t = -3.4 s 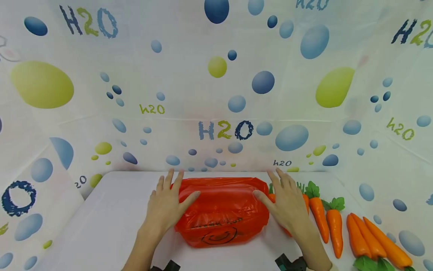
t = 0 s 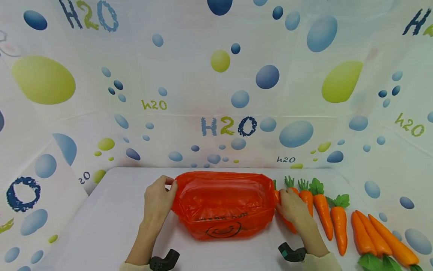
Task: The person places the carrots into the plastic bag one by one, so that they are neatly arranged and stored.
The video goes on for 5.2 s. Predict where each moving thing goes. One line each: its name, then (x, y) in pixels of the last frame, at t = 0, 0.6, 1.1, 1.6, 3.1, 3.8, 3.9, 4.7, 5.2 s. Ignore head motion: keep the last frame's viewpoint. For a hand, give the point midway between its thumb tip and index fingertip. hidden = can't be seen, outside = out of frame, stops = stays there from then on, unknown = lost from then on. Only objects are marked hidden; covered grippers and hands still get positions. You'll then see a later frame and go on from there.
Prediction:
carrot with broad leaves: (283, 212) (282, 210) (283, 202) (285, 190) (252, 175) (233, 187) (232, 188) (226, 210) (227, 215)
right hand: (273, 201) (274, 205) (275, 196) (280, 186) (246, 175) (229, 188) (228, 190) (223, 211) (223, 219)

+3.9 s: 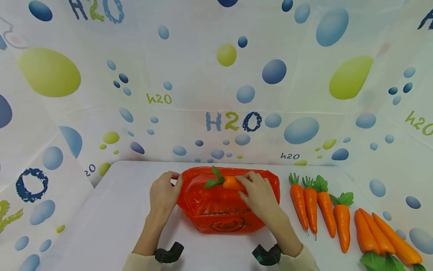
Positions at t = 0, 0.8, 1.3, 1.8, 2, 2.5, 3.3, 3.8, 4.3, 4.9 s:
carrot with broad leaves: (236, 184) (230, 206) (230, 211) (229, 213) stops
right hand: (232, 186) (227, 206) (226, 214) (220, 212) (221, 213) (224, 205) (242, 184) (263, 171) (278, 167) (285, 169)

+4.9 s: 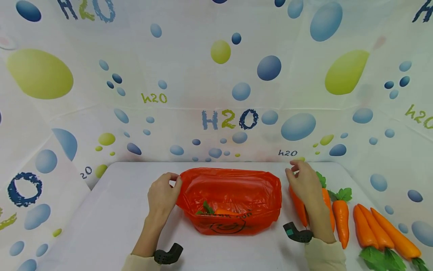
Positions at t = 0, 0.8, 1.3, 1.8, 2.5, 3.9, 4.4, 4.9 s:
carrot with thin green stalks: (297, 202) (297, 202) (297, 202) (296, 205) (293, 206) (293, 202) (296, 194) (297, 183)
right hand: (283, 166) (287, 176) (287, 181) (287, 187) (285, 193) (284, 187) (288, 178) (292, 168)

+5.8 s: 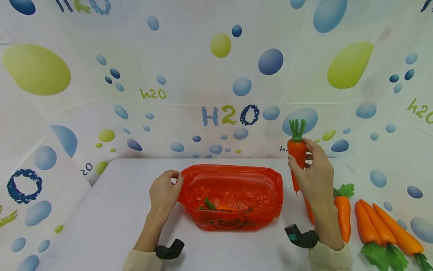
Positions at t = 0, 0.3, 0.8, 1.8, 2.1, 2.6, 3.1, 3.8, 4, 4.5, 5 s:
carrot with thin green stalks: (297, 160) (293, 158) (279, 158) (247, 175) (243, 178) (237, 186) (235, 192) (233, 197) (232, 199) (232, 203) (233, 205)
right hand: (292, 147) (290, 146) (274, 148) (237, 169) (233, 173) (226, 182) (224, 189) (222, 196) (221, 198) (222, 201) (224, 203)

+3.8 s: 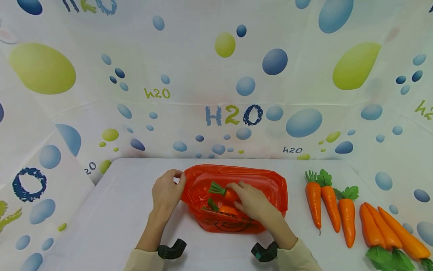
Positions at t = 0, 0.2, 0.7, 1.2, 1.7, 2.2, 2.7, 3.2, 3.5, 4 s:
carrot with thin green stalks: (236, 198) (235, 200) (235, 204) (236, 206) (236, 210) stops
right hand: (225, 196) (224, 199) (225, 202) (227, 204) (227, 208) (226, 209) (230, 203) (234, 193) (240, 185) (251, 175)

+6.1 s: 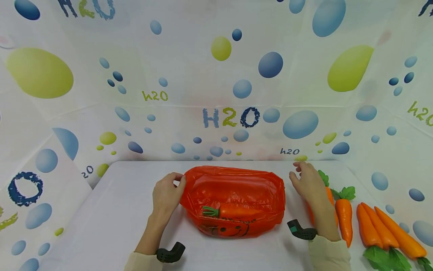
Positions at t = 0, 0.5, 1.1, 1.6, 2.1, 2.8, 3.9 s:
carrot with thin green stalks: (311, 207) (311, 207) (311, 207) (310, 204) (306, 202) (303, 200) (299, 189)
right hand: (287, 170) (290, 176) (295, 182) (299, 185) (298, 187) (293, 187) (289, 177)

